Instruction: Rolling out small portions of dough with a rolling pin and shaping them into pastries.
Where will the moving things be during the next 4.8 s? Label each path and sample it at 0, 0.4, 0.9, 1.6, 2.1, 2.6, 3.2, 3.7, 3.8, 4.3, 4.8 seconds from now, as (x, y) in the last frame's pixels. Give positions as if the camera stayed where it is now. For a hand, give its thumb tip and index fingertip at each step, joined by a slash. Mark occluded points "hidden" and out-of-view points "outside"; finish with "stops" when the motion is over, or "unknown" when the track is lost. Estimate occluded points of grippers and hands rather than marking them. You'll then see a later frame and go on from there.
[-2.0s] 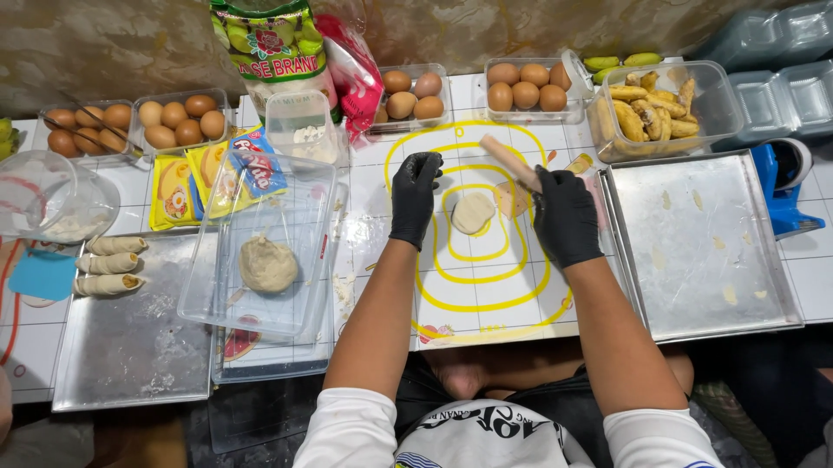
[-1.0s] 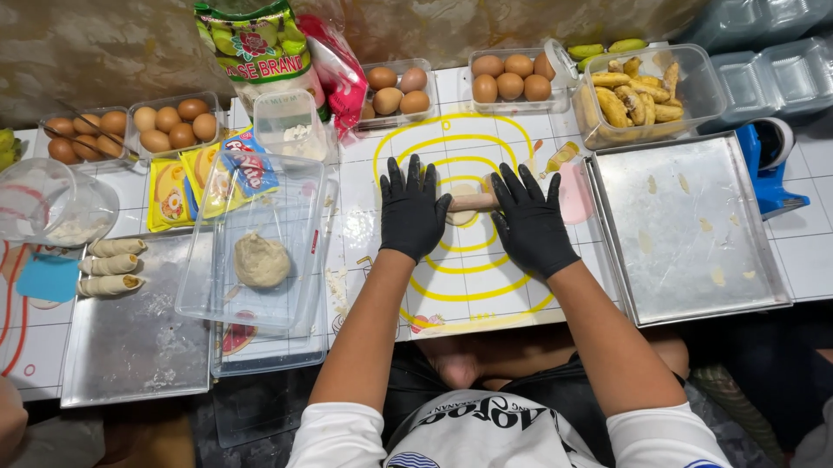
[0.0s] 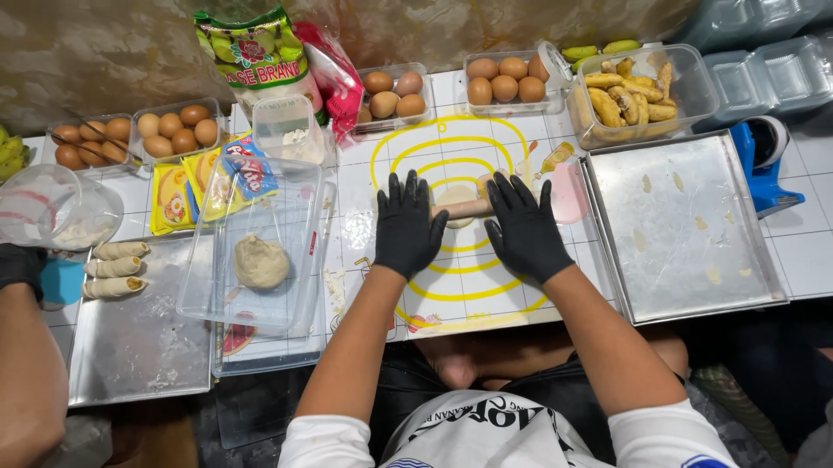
wooden rolling pin: (462, 209) (462, 211) (460, 203) (459, 208) (462, 217) (471, 244) (461, 222) (457, 195) (457, 196) (458, 194) (457, 205)
left hand: (447, 212)/(423, 183) (450, 217)/(424, 186) (444, 190)/(414, 164) (445, 199)/(417, 171) (450, 217)/(421, 181) (446, 273)/(438, 232) (426, 238)/(431, 213) (441, 185)/(416, 155) (443, 192)/(417, 160) (445, 191)/(417, 154) (450, 222)/(425, 178)
right hand: (487, 224)/(488, 186) (485, 222)/(486, 183) (474, 192)/(480, 165) (474, 203)/(482, 172) (479, 221)/(483, 184) (499, 264)/(490, 228) (494, 226)/(483, 212) (464, 173)/(471, 144) (466, 178)/(473, 148) (465, 177)/(474, 146) (470, 204)/(477, 169)

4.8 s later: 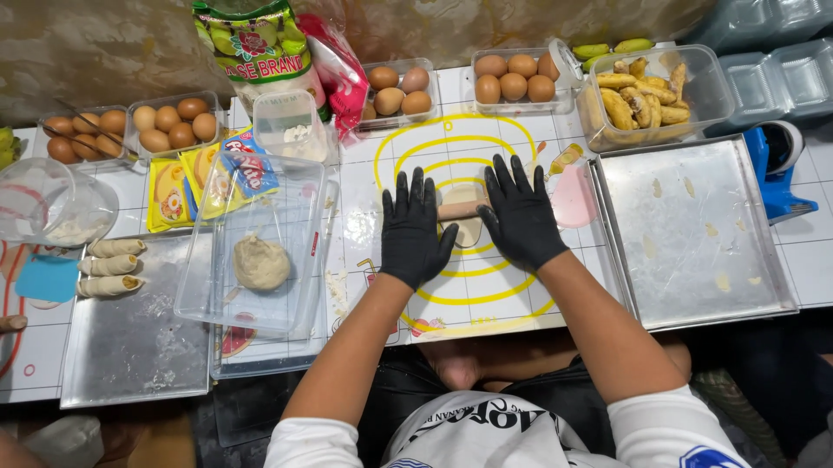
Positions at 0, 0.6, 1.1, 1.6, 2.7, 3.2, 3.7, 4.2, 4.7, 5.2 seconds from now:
wooden rolling pin: (465, 209) (465, 213) (463, 192) (462, 182) (459, 169) (459, 160) (464, 141) (473, 186) (468, 208) (468, 212)
left hand: (457, 226)/(432, 180) (458, 237)/(432, 190) (452, 192)/(421, 152) (447, 173)/(418, 136) (439, 150)/(427, 114) (435, 139)/(422, 117) (502, 249)/(476, 201) (445, 206)/(435, 166) (437, 262)/(431, 207) (439, 265)/(429, 210)
right hand: (478, 208)/(485, 172) (482, 218)/(487, 178) (473, 175)/(484, 140) (473, 157)/(481, 126) (468, 132)/(474, 92) (475, 118)/(484, 89) (474, 147)/(481, 136) (478, 194)/(483, 180) (500, 237)/(489, 197) (499, 245)/(490, 200)

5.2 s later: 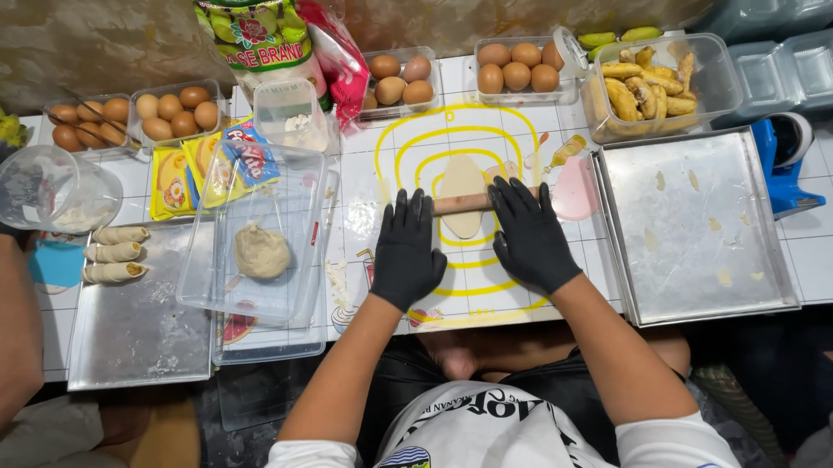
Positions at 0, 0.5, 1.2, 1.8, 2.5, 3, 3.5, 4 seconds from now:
wooden rolling pin: (467, 203) (468, 199) (471, 218) (473, 227) (472, 227) (482, 249) (475, 235) (464, 201)
left hand: (438, 255)/(428, 201) (440, 242)/(427, 190) (443, 276)/(432, 219) (447, 286)/(434, 223) (449, 269)/(435, 212) (453, 295)/(445, 247) (430, 251)/(437, 227) (444, 213)/(423, 172)
right hand: (498, 236)/(489, 190) (492, 224)/(487, 178) (496, 258)/(492, 207) (496, 275)/(493, 220) (497, 263)/(493, 211) (500, 287)/(496, 244) (509, 237)/(501, 219) (486, 190)/(485, 165)

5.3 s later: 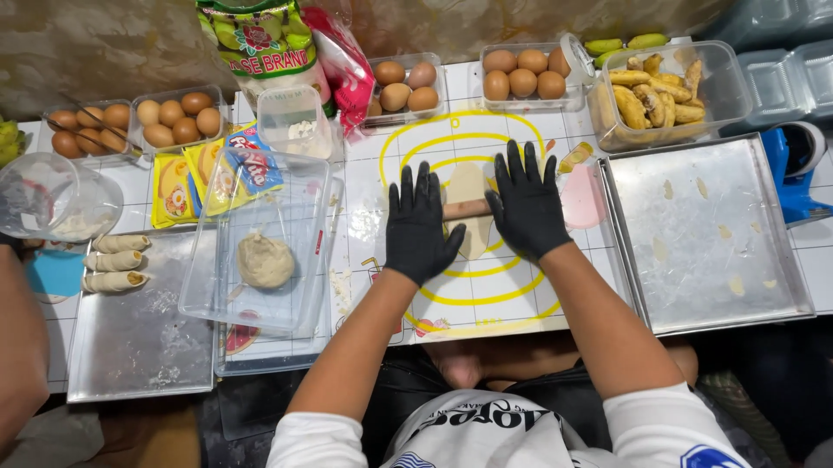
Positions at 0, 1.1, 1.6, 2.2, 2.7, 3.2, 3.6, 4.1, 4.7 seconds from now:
wooden rolling pin: (470, 208) (468, 173) (467, 171) (470, 160) (463, 143) (476, 109) (487, 162) (467, 190) (464, 195)
left hand: (464, 232)/(435, 177) (458, 138)/(415, 97) (458, 144)/(424, 102) (447, 125)/(428, 85) (506, 221)/(482, 175) (519, 221)/(487, 170) (517, 279)/(496, 220) (443, 212)/(432, 167) (436, 220)/(427, 177)
right hand: (488, 194)/(497, 159) (477, 127)/(493, 78) (475, 125)/(491, 81) (468, 167)/(473, 154) (475, 134)/(477, 133) (493, 124)/(497, 110) (498, 173)/(504, 160) (476, 195)/(476, 168) (477, 196)/(481, 165)

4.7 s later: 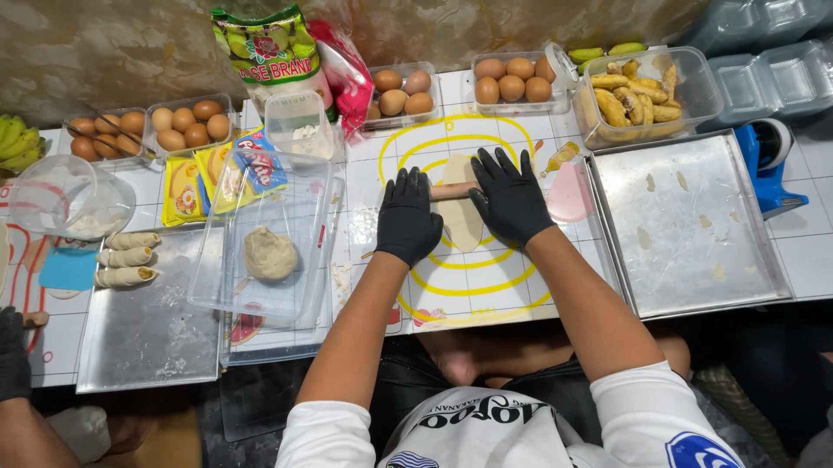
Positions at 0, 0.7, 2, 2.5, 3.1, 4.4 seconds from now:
wooden rolling pin: (458, 191) (464, 204) (475, 228) (471, 225) (472, 229) (472, 214)
left hand: (432, 215)/(423, 175) (432, 240)/(425, 197) (452, 288)/(438, 228) (454, 271)/(436, 212) (455, 275)/(437, 214) (434, 233)/(443, 208)
right hand: (470, 191)/(473, 162) (478, 216)/(479, 181) (489, 264)/(490, 220) (484, 253)/(487, 208) (485, 262)/(487, 211) (498, 216)/(489, 202)

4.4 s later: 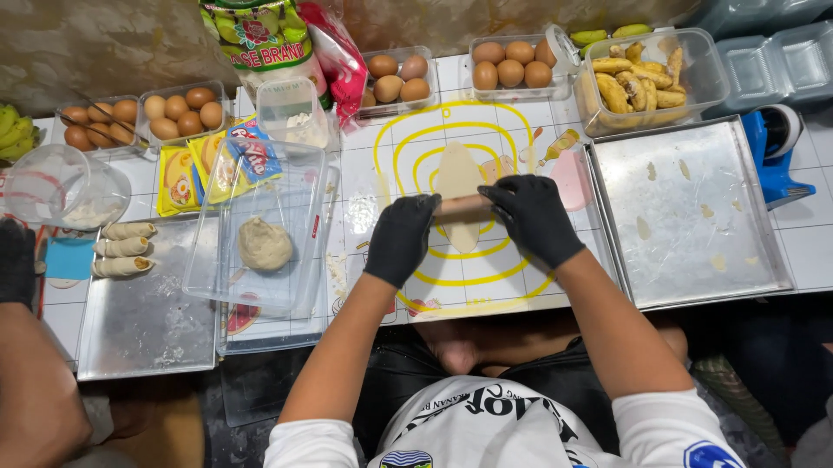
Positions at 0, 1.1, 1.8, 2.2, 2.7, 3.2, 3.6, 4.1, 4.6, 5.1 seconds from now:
wooden rolling pin: (466, 204) (468, 201) (482, 238) (478, 246) (468, 213) (458, 196) (465, 208) (463, 210) (453, 179) (452, 185)
left hand: (428, 224)/(437, 199) (449, 195)/(419, 158) (456, 292)/(442, 237) (454, 281)/(440, 245) (429, 233)/(435, 210) (456, 213)/(422, 165) (462, 250)/(431, 192) (457, 258)/(430, 197) (447, 176)/(411, 131) (453, 190)/(416, 144)
right hand: (493, 206)/(484, 192) (486, 202)/(489, 166) (505, 272)/(508, 234) (507, 250)/(502, 227) (498, 218)/(492, 200) (470, 184)/(481, 150) (473, 222)/(486, 177) (469, 239)/(480, 185) (451, 164)/(469, 118) (454, 171)/(468, 125)

